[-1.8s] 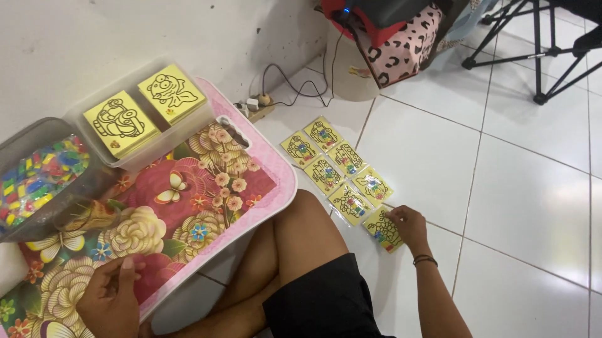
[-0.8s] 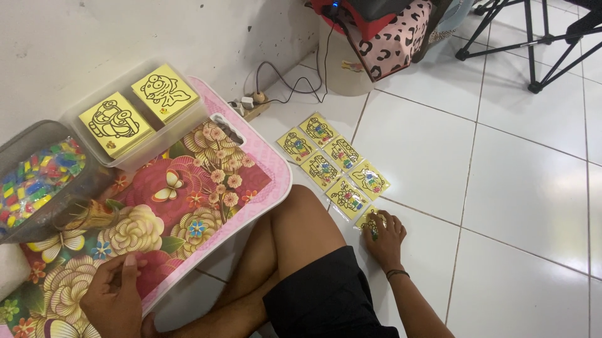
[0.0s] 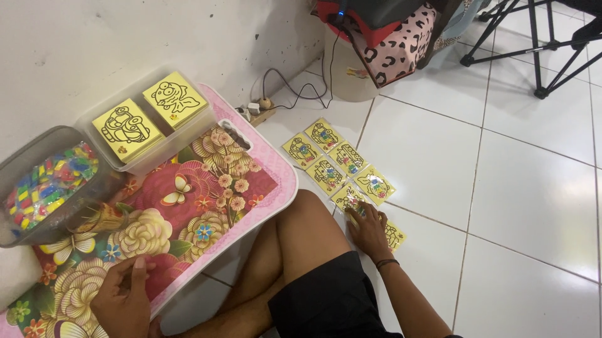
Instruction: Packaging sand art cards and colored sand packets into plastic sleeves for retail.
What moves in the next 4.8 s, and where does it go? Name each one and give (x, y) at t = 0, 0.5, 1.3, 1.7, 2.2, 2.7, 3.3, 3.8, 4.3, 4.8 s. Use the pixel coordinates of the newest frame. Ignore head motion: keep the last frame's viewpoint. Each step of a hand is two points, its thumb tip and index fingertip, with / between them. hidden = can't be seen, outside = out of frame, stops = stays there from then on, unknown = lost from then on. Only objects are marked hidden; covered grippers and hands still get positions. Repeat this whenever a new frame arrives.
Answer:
packaged yellow sand art card: (387, 234) (383, 227) (377, 229) (378, 227) (376, 241) (376, 241) (376, 241) hidden hidden hidden
left hand: (141, 263)/(142, 263) (140, 262)/(142, 262) (139, 264)/(141, 263) (139, 263)/(141, 262) (141, 263)/(144, 261) (144, 266)/(146, 263) (152, 268)/(159, 264) (14, 278)/(15, 273) (4, 261)/outside (16, 263)/(5, 263)
right hand: (349, 222)/(349, 209) (371, 223)/(374, 208) (369, 233)/(377, 217) (373, 223)/(382, 208) (366, 206)/(370, 195) (346, 172)/(356, 151) (173, 242)/(168, 209) (176, 242)/(167, 208) (187, 233)/(177, 212) (188, 228)/(190, 223)

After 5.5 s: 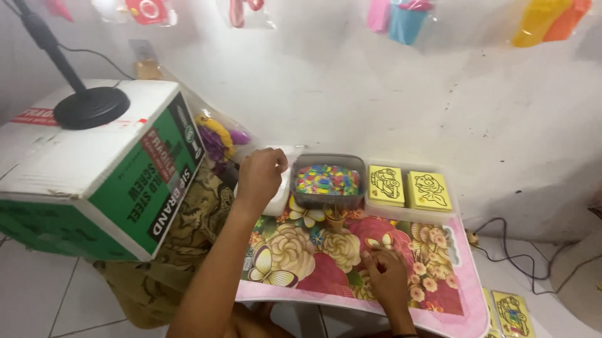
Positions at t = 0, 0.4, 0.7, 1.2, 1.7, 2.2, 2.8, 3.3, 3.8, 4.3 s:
clear plastic sleeve: (288, 158) (347, 221) (346, 240) (335, 245) (337, 249) (339, 244) (341, 246) (341, 252) (344, 238) (319, 233)
left hand: (276, 169)/(283, 169) (327, 238)/(349, 234) (337, 267)/(340, 264) (316, 243)/(309, 225) (321, 249)/(321, 246) (317, 244)/(317, 251) (317, 250)/(320, 253) (321, 247)/(322, 254) (309, 242)/(313, 243) (298, 234)/(305, 238)
right hand: (363, 256)/(371, 276) (400, 247)/(361, 236) (352, 267)/(360, 229) (362, 248)/(358, 246) (361, 253)/(360, 247) (368, 246)/(367, 246) (370, 252)/(361, 252) (368, 250)/(354, 251) (398, 239)/(387, 225) (415, 194)/(426, 195)

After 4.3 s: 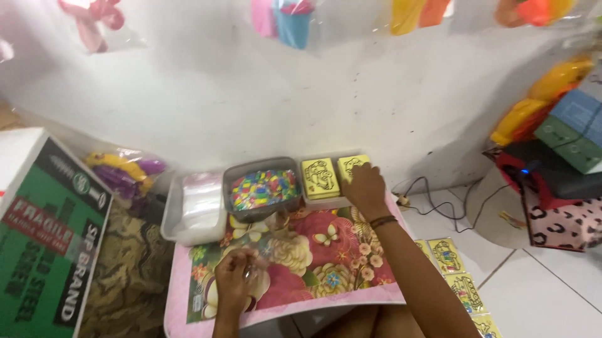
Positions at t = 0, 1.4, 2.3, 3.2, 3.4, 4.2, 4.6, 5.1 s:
clear plastic sleeve: (266, 246) (269, 257) (280, 249) (282, 251) (281, 251) (278, 269) (274, 265) (275, 257)
yellow fish sand art card: (354, 169) (319, 232) (335, 226) (328, 232) (326, 233) (311, 241) stops
left hand: (244, 254)/(253, 255) (247, 255)/(256, 257) (258, 258)/(263, 260) (259, 259)/(262, 254) (259, 258)/(262, 254) (258, 259)/(271, 258) (252, 257)/(269, 259) (259, 260)/(250, 255)
right hand: (347, 181)/(357, 179) (334, 241)/(332, 224) (347, 241)/(350, 230) (342, 243)/(345, 233) (341, 244)/(344, 233) (323, 245)/(328, 235) stops

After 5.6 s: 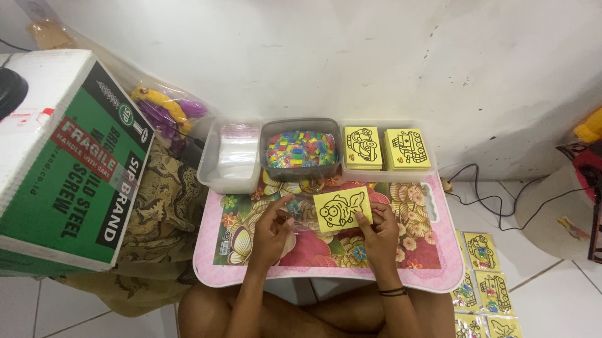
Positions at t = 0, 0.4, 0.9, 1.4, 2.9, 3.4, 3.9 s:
clear plastic sleeve: (305, 216) (306, 215) (311, 219) (306, 217) (310, 219) (302, 214) (284, 206)
yellow fish sand art card: (343, 208) (343, 209) (328, 214) (321, 213) (302, 218) (295, 214) (277, 209)
left hand: (291, 221)/(290, 198) (291, 218)/(277, 189) (301, 227)/(302, 212) (298, 222)/(298, 213) (295, 222)/(292, 208) (288, 214)/(286, 206) (271, 211)/(272, 203)
right hand: (358, 212)/(366, 205) (364, 211)/(367, 205) (356, 216)/(351, 206) (348, 223)/(350, 204) (347, 222)/(337, 220) (369, 189)/(372, 179) (295, 156)/(293, 154)

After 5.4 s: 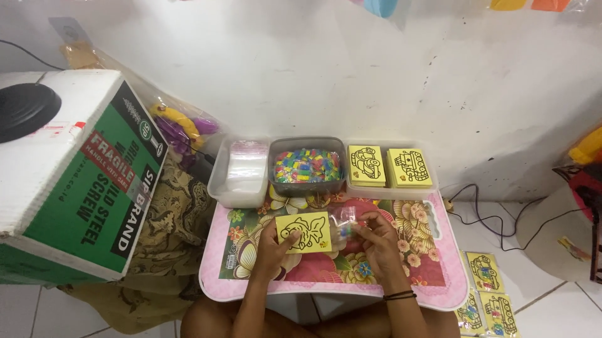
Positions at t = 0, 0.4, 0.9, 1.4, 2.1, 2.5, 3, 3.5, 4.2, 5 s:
clear plastic sleeve: (314, 231) (315, 231) (319, 233) (322, 240) (320, 248) (323, 247) stops
yellow fish sand art card: (304, 233) (305, 232) (308, 234) (313, 241) (309, 248) (313, 248) stops
colored sand packet strip: (346, 229) (338, 229) (330, 230) (325, 245) (319, 239) (317, 237) (316, 235) stops
left hand: (298, 234)/(295, 225) (300, 233)/(297, 225) (302, 236)/(299, 227) (307, 247)/(304, 237) (310, 247)/(305, 250) stops
right hand: (358, 229)/(362, 218) (352, 226)/(355, 223) (344, 226)/(349, 225) (329, 241)/(343, 202) (327, 240)/(327, 239) (329, 242)/(332, 240) (327, 241)/(333, 244) (324, 241)/(328, 240) (322, 240)/(325, 241) (327, 240)/(331, 238)

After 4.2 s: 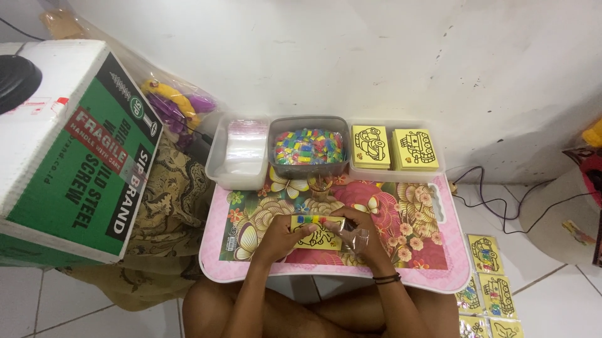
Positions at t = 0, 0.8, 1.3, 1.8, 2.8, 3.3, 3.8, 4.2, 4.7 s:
clear plastic sleeve: (325, 234) (326, 234) (309, 215) (285, 198) (289, 198) (293, 200) (293, 202) (294, 203) (304, 212)
yellow fish sand art card: (316, 234) (316, 234) (301, 215) (279, 203) (283, 203) (286, 205) (287, 206) (288, 206) (296, 216)
colored sand packet strip: (313, 220) (312, 219) (287, 204) (264, 197) (267, 197) (269, 197) (271, 198) (271, 198) (283, 203)
thin wooden stick: hidden hidden hidden hidden (322, 185) (346, 199) (358, 207) (356, 211) (347, 202)
left hand: (313, 230)/(310, 238) (312, 229)/(309, 236) (295, 210)/(297, 211) (270, 200)/(273, 197) (274, 201)/(277, 196) (276, 202)/(279, 197) (276, 204)/(278, 198) (278, 204)/(280, 199) (287, 211)/(289, 210)
right hand: (324, 225)/(327, 225) (329, 224)/(332, 222) (354, 204)/(342, 206) (316, 198)/(317, 185) (325, 193)/(322, 187) (345, 205)/(348, 202) (353, 211)/(354, 210) (352, 217)/(353, 216) (344, 203)/(343, 197)

